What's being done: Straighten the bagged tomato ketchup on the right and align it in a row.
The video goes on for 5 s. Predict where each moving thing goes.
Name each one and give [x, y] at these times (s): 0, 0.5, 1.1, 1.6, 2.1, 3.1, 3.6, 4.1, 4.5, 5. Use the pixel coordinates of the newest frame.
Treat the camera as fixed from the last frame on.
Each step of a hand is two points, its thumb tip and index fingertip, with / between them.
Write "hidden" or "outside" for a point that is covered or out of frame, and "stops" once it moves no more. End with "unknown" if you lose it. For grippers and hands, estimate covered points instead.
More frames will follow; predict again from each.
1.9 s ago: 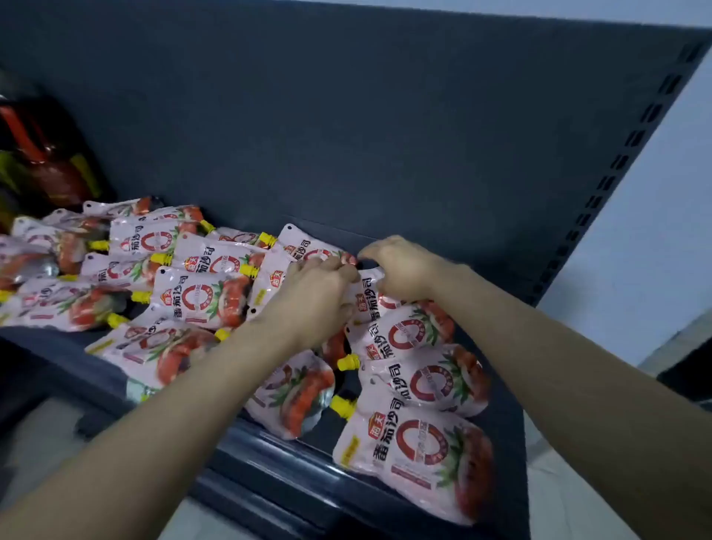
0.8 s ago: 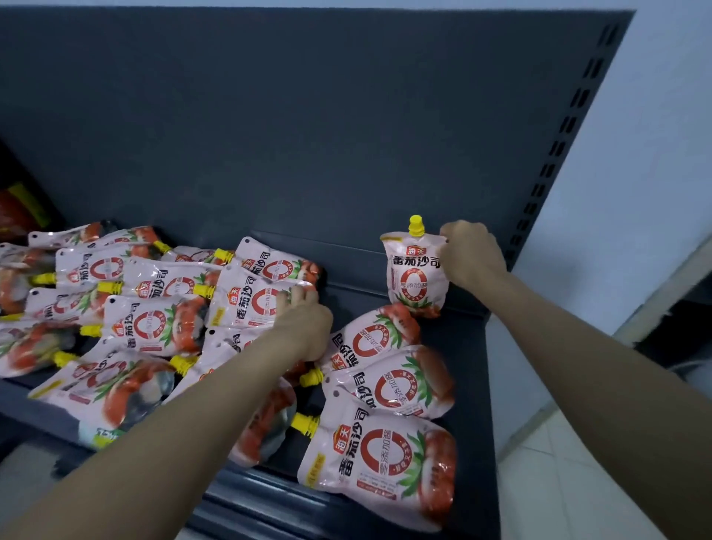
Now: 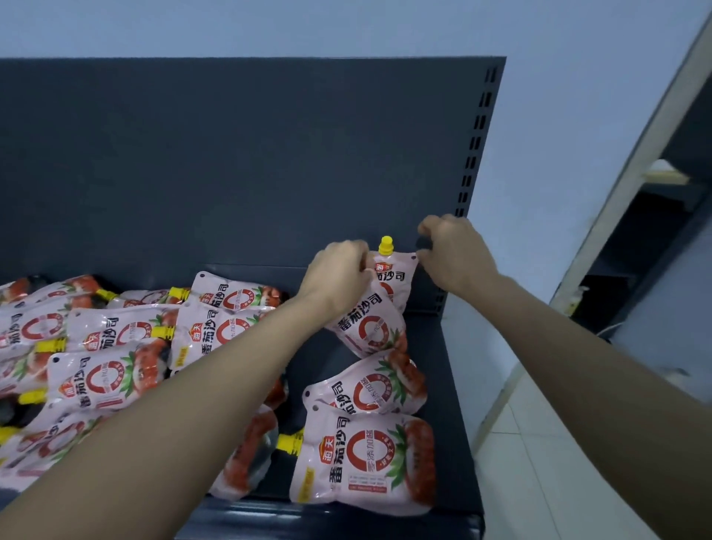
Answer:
pink ketchup pouch: [370, 389] [370, 389] [370, 389] [367, 395] [413, 379] [409, 353] [413, 356] [397, 377] stops
pink ketchup pouch: [365, 457] [365, 457] [365, 457] [367, 454] [397, 443] [403, 441] [400, 442] [418, 447] [412, 456] [412, 456]
left hand: [364, 270]/[368, 274] [376, 285]/[377, 269] [298, 387]/[294, 378] [306, 461]/[284, 441] [355, 399]/[342, 404] [398, 414]/[398, 421] [405, 408]/[401, 420] [467, 403]/[436, 423] [270, 381]/[267, 373] [125, 353]/[124, 336]
right hand: [426, 246]/[424, 224] [426, 263]/[424, 258] [333, 382]/[322, 372] [326, 382]/[324, 378] [388, 328]/[367, 341] [436, 336]/[404, 325] [436, 327]/[412, 323] [451, 295]/[420, 295] [353, 288]/[327, 283] [203, 282]/[184, 267]

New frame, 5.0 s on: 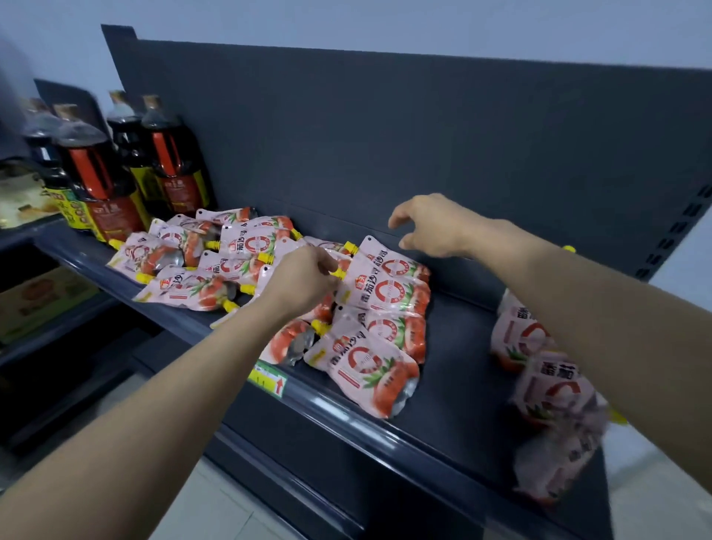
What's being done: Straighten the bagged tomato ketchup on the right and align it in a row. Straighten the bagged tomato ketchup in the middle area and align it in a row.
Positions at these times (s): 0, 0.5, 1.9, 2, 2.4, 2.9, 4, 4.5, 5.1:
pink ketchup pouch: [394, 263] [395, 263] [442, 251] [447, 258] [458, 247] stops
pink ketchup pouch: [385, 291] [383, 287] [402, 266] [398, 266] [417, 268] stops
pink ketchup pouch: [365, 367] [365, 367] [365, 367] [365, 367] [365, 367] [365, 367] [368, 368] [371, 369] [379, 373]
left hand: [336, 276]/[334, 265] [333, 268]/[323, 266] [397, 248]/[397, 239] [401, 244]/[403, 237] [427, 250]/[429, 244] [351, 264]/[358, 253] [328, 345]/[317, 333] [335, 338]/[317, 334] [337, 354]/[317, 338]
right hand: [403, 240]/[388, 225] [378, 239]/[358, 229] [463, 227]/[466, 233] [480, 235]/[476, 238] [493, 217]/[486, 214] [407, 243]/[406, 237] [353, 306]/[354, 300] [352, 318]/[361, 315] [357, 314]/[354, 315]

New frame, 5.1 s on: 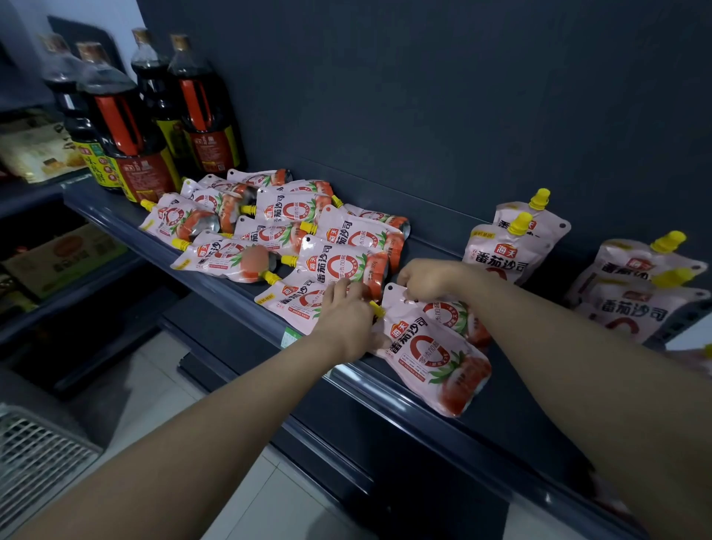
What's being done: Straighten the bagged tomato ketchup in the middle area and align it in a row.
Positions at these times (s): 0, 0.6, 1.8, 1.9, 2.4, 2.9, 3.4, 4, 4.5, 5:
pink ketchup pouch: [443, 315] [441, 316] [505, 295] [515, 300] [520, 294] [510, 281] stops
pink ketchup pouch: [432, 357] [437, 360] [448, 339] [453, 340] [476, 360] [502, 355] stops
pink ketchup pouch: [376, 218] [376, 218] [376, 218] [376, 218] [376, 218] [376, 218] [376, 218] [376, 218] [370, 220] [397, 193]
pink ketchup pouch: [359, 235] [359, 235] [359, 235] [359, 235] [359, 235] [359, 235] [359, 235] [360, 235] [364, 242] [377, 231]
left hand: [390, 336]/[366, 317] [384, 334]/[372, 336] [449, 286]/[440, 291] [458, 291]/[448, 295] [488, 324]/[480, 325] [371, 254]/[387, 255] [290, 241]/[286, 245] [326, 224]/[314, 226] [328, 229]/[320, 231] [356, 196]/[355, 200]
right hand: [409, 293]/[404, 294] [406, 296]/[404, 301] [558, 284]/[554, 286] [557, 289]/[561, 292] [575, 278]/[561, 288] [476, 203]/[459, 200] [356, 214]/[352, 210] [351, 194]/[342, 182] [339, 216]/[335, 206] [389, 172]/[386, 170]

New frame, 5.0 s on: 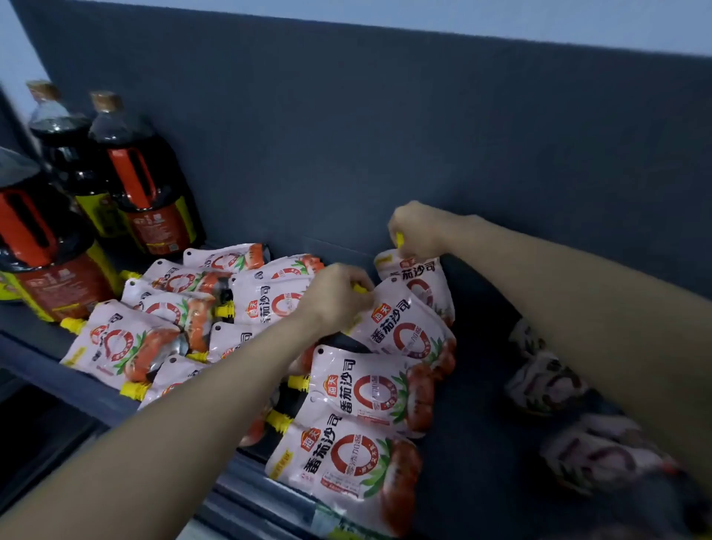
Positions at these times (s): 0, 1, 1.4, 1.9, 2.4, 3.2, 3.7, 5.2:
pink ketchup pouch: [421, 281] [446, 278] [446, 278] [446, 278] [446, 278] [446, 278] [446, 278] hidden
pink ketchup pouch: [403, 328] [445, 331] [448, 321] [448, 321] [448, 321] [448, 321] [448, 321] hidden
pink ketchup pouch: [370, 390] [370, 390] [370, 390] [370, 390] [371, 396] [431, 383] [446, 358] hidden
pink ketchup pouch: [348, 461] [348, 461] [348, 461] [348, 461] [357, 464] [406, 456] [450, 468] [451, 477]
left hand: [377, 296]/[375, 299] [461, 302]/[460, 294] [387, 288]/[399, 272] [286, 370]/[291, 369] [293, 450]/[273, 462] [372, 403]/[362, 419] [458, 428]/[444, 443] [188, 300]/[190, 304]
right hand: [405, 254]/[402, 253] [522, 243]/[491, 233] [449, 223]/[428, 219] [320, 353]/[325, 333] [329, 365]/[333, 364] [457, 320]/[459, 332] [497, 348]/[484, 331] [245, 269]/[242, 261]

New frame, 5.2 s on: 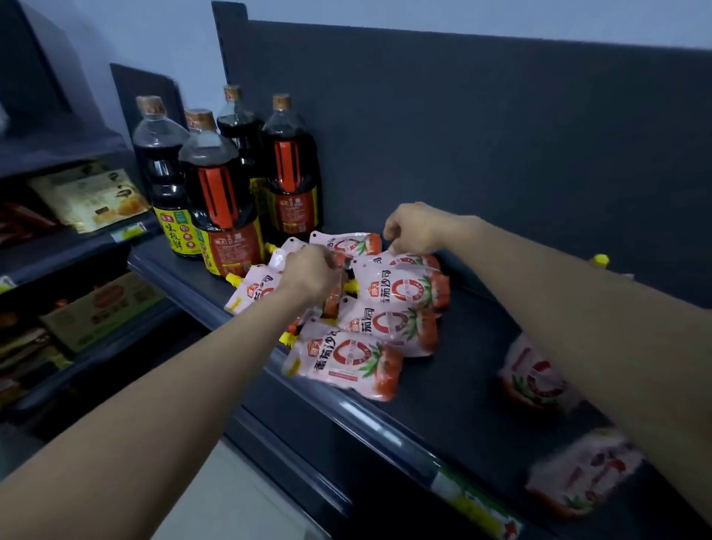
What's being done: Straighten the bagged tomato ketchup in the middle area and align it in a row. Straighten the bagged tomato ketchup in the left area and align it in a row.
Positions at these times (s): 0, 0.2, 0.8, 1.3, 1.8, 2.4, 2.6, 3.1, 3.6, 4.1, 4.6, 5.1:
pink ketchup pouch: [406, 262] [406, 262] [399, 264] [431, 242] [475, 255] [479, 249] stops
pink ketchup pouch: [400, 288] [400, 288] [403, 287] [414, 274] [431, 269] [443, 276] [441, 272] [443, 259] stops
pink ketchup pouch: [388, 326] [388, 326] [388, 326] [388, 326] [388, 326] [388, 326] [388, 326] [388, 326] [387, 332] [404, 330] [438, 296] [459, 299]
pink ketchup pouch: [345, 361] [345, 361] [345, 361] [345, 361] [345, 361] [345, 361] [345, 361] [345, 361] [346, 360] [364, 361] [411, 364] [442, 375]
left hand: [339, 270]/[340, 273] [350, 270]/[347, 270] [363, 286]/[357, 279] [382, 262]/[375, 255] [442, 235]/[438, 231] [437, 257]/[426, 263] [431, 253]/[434, 255] [348, 270]/[346, 272] [310, 347]/[283, 350] [329, 350]/[312, 352] [398, 325]/[391, 327] [435, 335]/[438, 336]
right hand: [391, 249]/[385, 244] [384, 253]/[380, 249] [376, 263]/[389, 257] [436, 224]/[431, 224] [495, 250]/[502, 249] [510, 244]/[513, 249] [511, 215]/[513, 216] [370, 265]/[377, 258] [345, 330]/[356, 313] [377, 297]/[384, 300] [457, 272]/[463, 271] [485, 273]/[494, 288]

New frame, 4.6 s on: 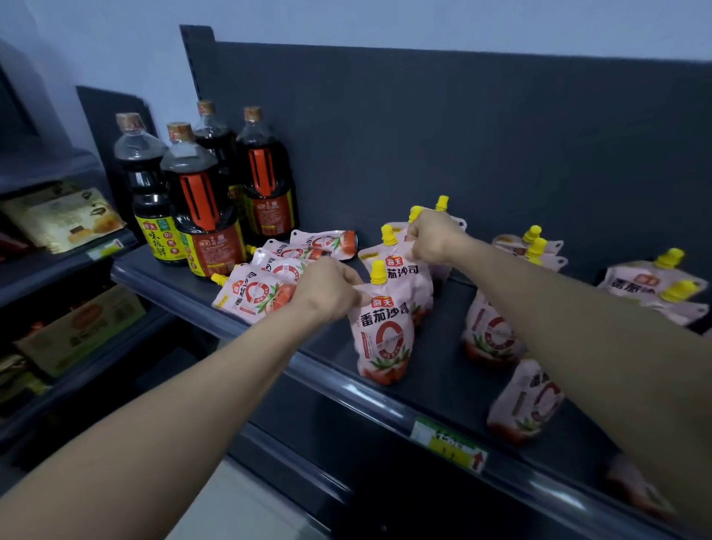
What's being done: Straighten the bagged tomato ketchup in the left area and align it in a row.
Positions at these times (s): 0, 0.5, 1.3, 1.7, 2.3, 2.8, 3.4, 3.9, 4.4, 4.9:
pink ketchup pouch: [403, 271] [420, 271] [387, 284] stops
pink ketchup pouch: [384, 330] [410, 335] [404, 340] stops
pink ketchup pouch: [324, 243] [324, 243] [324, 243] [324, 243] [324, 243] [328, 249] [350, 219] [363, 221] [371, 227] [371, 227]
pink ketchup pouch: [291, 253] [291, 253] [291, 253] [291, 253] [291, 253] [303, 258] [311, 236] [321, 223] [332, 227] [328, 231]
left hand: [369, 295]/[364, 298] [400, 299]/[403, 301] [390, 283]/[384, 289] [261, 247]/[262, 249] [271, 239]/[270, 244] [274, 253]/[272, 247] [291, 210]/[299, 209] [320, 201]/[327, 198] [329, 218]/[323, 217] [269, 226]/[269, 222]
right hand: [417, 249]/[420, 246] [440, 248]/[446, 257] [402, 226]/[409, 227] [320, 211]/[322, 208] [302, 225]/[308, 220] [306, 238]/[308, 239] [364, 186]/[356, 188] [383, 194]/[376, 195] [381, 180]/[381, 182] [302, 188]/[299, 186]

